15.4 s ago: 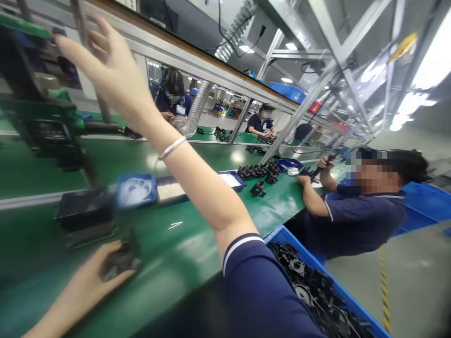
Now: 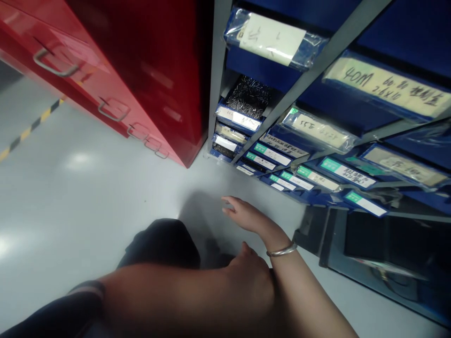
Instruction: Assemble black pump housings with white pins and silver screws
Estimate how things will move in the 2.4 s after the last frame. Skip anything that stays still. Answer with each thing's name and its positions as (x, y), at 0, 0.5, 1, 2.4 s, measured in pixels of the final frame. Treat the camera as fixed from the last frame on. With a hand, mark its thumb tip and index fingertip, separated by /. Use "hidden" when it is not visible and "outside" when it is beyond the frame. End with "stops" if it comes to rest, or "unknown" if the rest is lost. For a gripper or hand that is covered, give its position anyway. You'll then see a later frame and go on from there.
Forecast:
right hand: (225, 209)/(222, 198) (232, 198)/(232, 187) (253, 178)/(252, 166) unknown

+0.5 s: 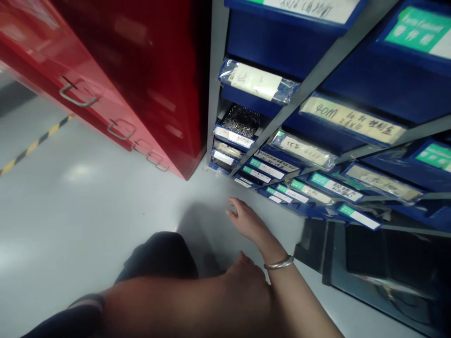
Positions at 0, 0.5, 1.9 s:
left hand: (259, 300)/(259, 304) (243, 193)/(245, 178) (387, 143)/(291, 72)
right hand: (229, 211)/(229, 200) (249, 192)/(248, 179) unknown

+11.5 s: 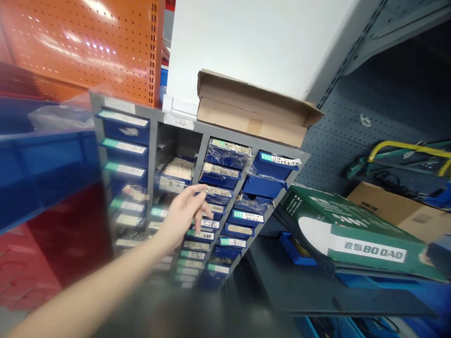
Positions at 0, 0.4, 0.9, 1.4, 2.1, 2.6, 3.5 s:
blue drawer of silver screws: (220, 176) (221, 179) (223, 189) (221, 203) hidden hidden hidden
left hand: (206, 193)/(209, 192) (223, 171)/(216, 181) (223, 176)/(218, 201) (211, 139)/(205, 163) unknown

